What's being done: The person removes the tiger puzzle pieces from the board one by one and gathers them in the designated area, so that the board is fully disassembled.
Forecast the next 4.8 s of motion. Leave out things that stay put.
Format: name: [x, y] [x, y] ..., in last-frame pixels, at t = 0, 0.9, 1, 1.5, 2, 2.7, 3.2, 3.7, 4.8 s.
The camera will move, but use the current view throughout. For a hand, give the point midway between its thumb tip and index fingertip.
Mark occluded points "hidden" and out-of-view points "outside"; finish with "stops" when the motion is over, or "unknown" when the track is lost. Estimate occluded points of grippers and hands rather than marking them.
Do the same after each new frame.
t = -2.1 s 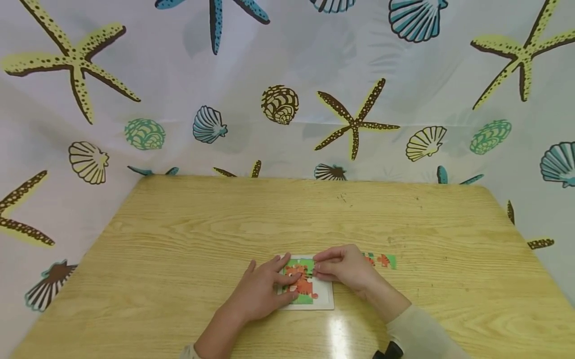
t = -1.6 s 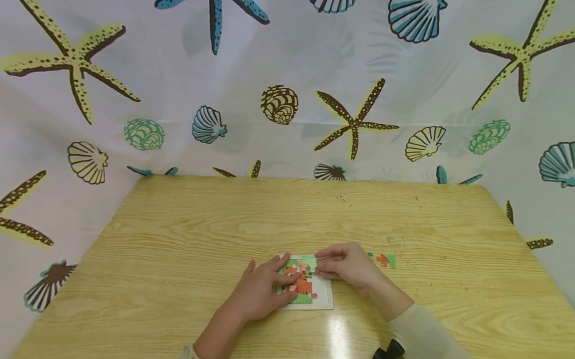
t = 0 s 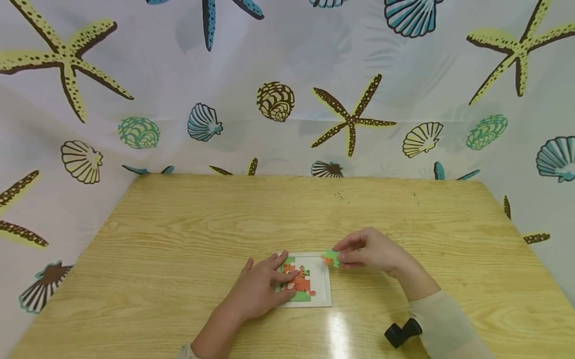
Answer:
green puzzle piece with orange tiger ear: [332, 258] [342, 266] [344, 269] [345, 274] stops
right hand: [317, 247] [326, 256] [327, 258] [328, 263] [327, 264] [327, 264] [326, 263] [321, 259] [309, 260]

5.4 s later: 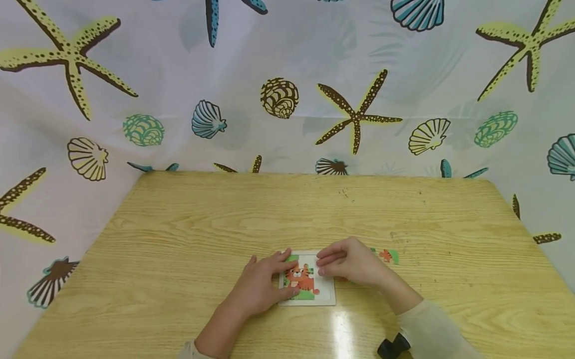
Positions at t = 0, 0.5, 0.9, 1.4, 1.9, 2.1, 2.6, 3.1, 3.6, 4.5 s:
right hand: [300, 255] [297, 258] [296, 258] [296, 258] [295, 257] [296, 257] [294, 256] [292, 259] stops

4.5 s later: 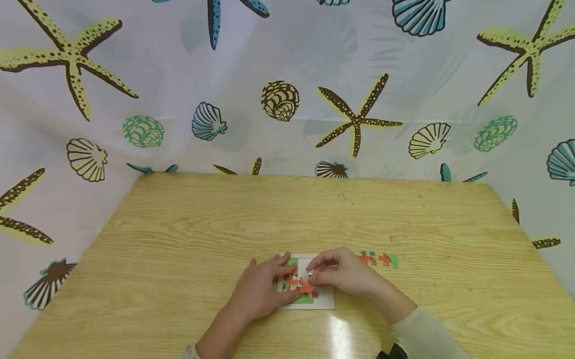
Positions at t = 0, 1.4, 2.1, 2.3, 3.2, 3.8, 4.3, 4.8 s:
orange puzzle piece with tiger face: [306, 284] [321, 281] [338, 273] [340, 270] [363, 272] [367, 271] stops
right hand: [292, 264] [310, 266] [322, 260] [325, 259] [344, 261] [350, 261] stops

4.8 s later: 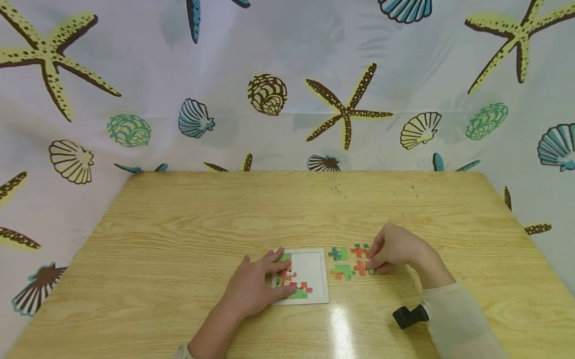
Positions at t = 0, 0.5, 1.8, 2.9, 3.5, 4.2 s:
right hand: [346, 256] [347, 256] [349, 259] [332, 255] [322, 258] [312, 260]

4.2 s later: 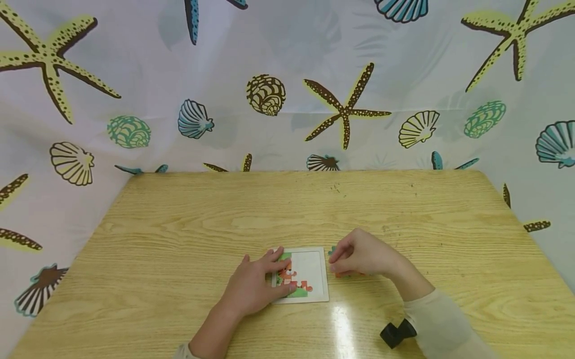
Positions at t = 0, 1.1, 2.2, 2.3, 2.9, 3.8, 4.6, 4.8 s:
orange puzzle piece with green grass edge: [300, 290] [300, 290] [299, 290] [299, 290] [297, 289] [303, 291] [313, 285] [315, 279]
right hand: [312, 259] [296, 274] [293, 274] [292, 274] [289, 272] [292, 272] [300, 267] [303, 263]

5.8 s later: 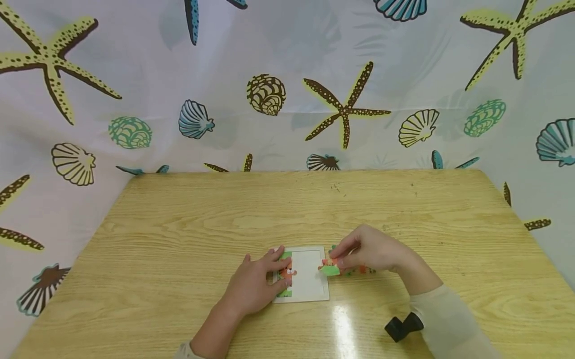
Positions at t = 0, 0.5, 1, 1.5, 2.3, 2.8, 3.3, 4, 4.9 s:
orange puzzle piece with green grass edge: [330, 267] [340, 261] [346, 257] [347, 255] [367, 259] [385, 264] [390, 263] stops
right hand: [315, 253] [324, 246] [330, 244] [333, 243] [347, 247] [363, 252] [367, 251] [370, 253] [373, 256]

